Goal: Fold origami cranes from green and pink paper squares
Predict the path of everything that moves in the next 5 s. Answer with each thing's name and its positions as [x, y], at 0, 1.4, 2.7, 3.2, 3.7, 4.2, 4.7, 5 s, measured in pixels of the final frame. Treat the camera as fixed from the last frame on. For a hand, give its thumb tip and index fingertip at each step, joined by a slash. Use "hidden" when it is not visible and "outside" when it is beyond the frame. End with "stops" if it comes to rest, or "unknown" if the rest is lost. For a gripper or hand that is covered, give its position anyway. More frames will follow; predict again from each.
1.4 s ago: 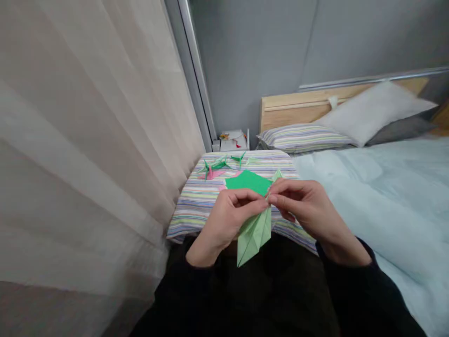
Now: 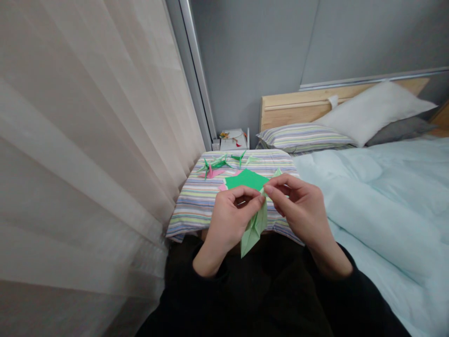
light green folded origami paper: [255, 225] [262, 220] [259, 176] [258, 185] [256, 190] [258, 190] [256, 193] [253, 189]
left hand: [269, 198]/[265, 201] [260, 189]/[256, 192] [265, 196]/[260, 200] [265, 206]/[261, 210] [268, 207]/[263, 210] [269, 208]/[260, 213] [266, 207]/[257, 214] [262, 200]/[257, 202]
right hand: [265, 188]/[267, 191] [252, 198]/[258, 209] [253, 191]/[262, 200] [256, 197]/[261, 199] [258, 192]/[265, 196] [251, 202]/[252, 199] [260, 180]/[261, 195] [250, 192]/[259, 201]

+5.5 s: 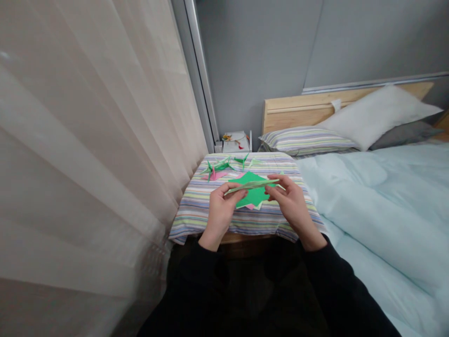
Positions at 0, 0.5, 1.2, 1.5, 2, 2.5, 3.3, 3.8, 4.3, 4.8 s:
light green folded origami paper: [251, 185] [263, 188] [266, 192] [276, 189] [279, 189] [267, 208] [266, 207] [266, 214] [266, 213] [262, 217]
left hand: [248, 190]/[242, 187] [254, 195]/[252, 186] [262, 204]/[258, 200] [264, 199]/[258, 202] [268, 194]/[250, 191] [261, 194]/[254, 173] [270, 199]/[268, 197] [269, 203]/[267, 201] [270, 206]/[267, 200] [276, 208]/[267, 203]
right hand: [265, 187]/[269, 182] [258, 199]/[260, 195] [270, 200]/[272, 206] [275, 198]/[278, 202] [276, 193]/[297, 197] [262, 201]/[265, 201] [273, 194]/[277, 192] [278, 205]/[277, 203] [277, 198]/[275, 201] [270, 194]/[270, 184]

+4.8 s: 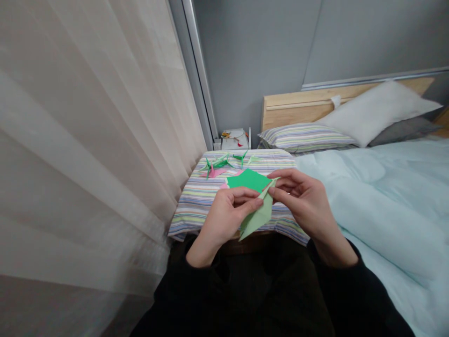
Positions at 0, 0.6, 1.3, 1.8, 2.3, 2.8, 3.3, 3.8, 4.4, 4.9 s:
light green folded origami paper: [259, 213] [259, 221] [265, 222] [264, 222] [261, 225] [261, 223] [259, 226] [260, 221] [258, 208] [258, 208]
left hand: [272, 204]/[264, 199] [270, 200]/[265, 210] [275, 200]/[272, 212] [270, 201]/[270, 212] [267, 197]/[267, 205] [267, 197]/[268, 203] [269, 199]/[268, 204] [263, 197]/[266, 204] [264, 198]/[256, 194] [262, 197]/[258, 191]
right hand: [267, 190]/[267, 180] [261, 193]/[265, 197] [260, 193]/[269, 202] [267, 181]/[267, 193] [264, 187]/[265, 194] [256, 195]/[265, 198] [259, 191]/[262, 198] [256, 192]/[264, 197] [264, 185]/[266, 194] [263, 184]/[265, 193]

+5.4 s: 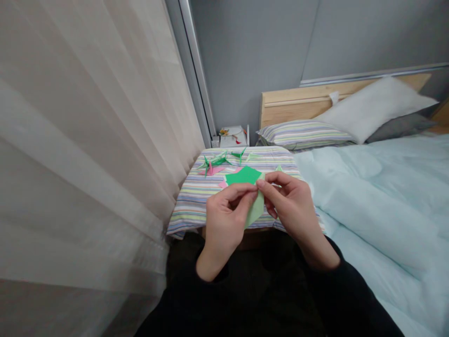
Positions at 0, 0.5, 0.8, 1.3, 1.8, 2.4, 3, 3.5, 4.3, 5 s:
light green folded origami paper: [256, 205] [257, 205] [257, 205] [255, 198] [255, 201] [256, 199] [254, 197] [248, 211] [245, 203] [255, 210]
left hand: [257, 192]/[260, 191] [259, 193]/[262, 192] [258, 195]/[261, 194] [262, 201]/[252, 190] [259, 200]/[254, 192] [254, 194]/[256, 191] [250, 193]/[246, 194] [250, 199]/[247, 207] [243, 183]/[244, 191] [253, 201]/[252, 197]
right hand: [255, 180]/[262, 189] [258, 178]/[262, 188] [262, 172]/[262, 182] [262, 177]/[267, 186] [259, 186]/[262, 194] [262, 181]/[269, 191] [256, 187]/[259, 193] [250, 206]/[252, 211] [247, 199]/[250, 206] [260, 193]/[266, 185]

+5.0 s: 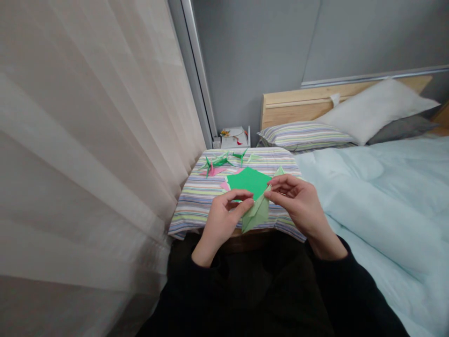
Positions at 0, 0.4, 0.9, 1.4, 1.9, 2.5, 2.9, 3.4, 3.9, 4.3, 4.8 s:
light green folded origami paper: [257, 211] [257, 218] [260, 221] [269, 228] [270, 236] [262, 220] [259, 218] [259, 214] [259, 208] [260, 205] [261, 202]
left hand: [255, 202]/[254, 198] [265, 202]/[259, 200] [263, 192]/[259, 199] [265, 198]/[259, 203] [266, 200]/[259, 205] [271, 208]/[261, 204] [266, 207]/[260, 200] [264, 202]/[263, 199] [259, 198]/[262, 198] [254, 198]/[257, 192] [257, 201]/[257, 196]
right hand: [262, 194]/[268, 186] [264, 188]/[264, 192] [258, 198]/[263, 199] [259, 198]/[262, 202] [257, 202]/[263, 202] [264, 187]/[267, 193] [261, 193]/[268, 195] [265, 190]/[270, 196] [258, 194]/[264, 194] [254, 191]/[270, 200] [271, 172]/[272, 179]

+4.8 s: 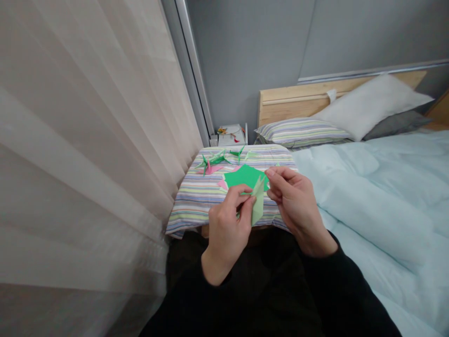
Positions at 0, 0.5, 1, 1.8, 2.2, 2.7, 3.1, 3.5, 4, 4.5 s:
light green folded origami paper: [257, 199] [258, 198] [259, 199] [259, 183] [254, 186] [252, 187] [253, 183] [253, 181] [252, 183] [253, 186]
left hand: [254, 198]/[253, 194] [259, 197]/[252, 195] [257, 196]/[252, 194] [248, 194]/[227, 170] [261, 199]/[258, 191] [257, 197]/[247, 183] [257, 187]/[254, 194] [259, 184]/[254, 191] [259, 186]/[244, 191] [263, 195]/[258, 191]
right hand: [267, 169]/[269, 176] [261, 179]/[267, 189] [256, 186]/[257, 188] [271, 177]/[277, 177] [265, 188]/[270, 185] [258, 200]/[263, 202] [259, 197]/[266, 203] [259, 190]/[271, 200] [260, 193]/[275, 193] [260, 207]/[267, 194]

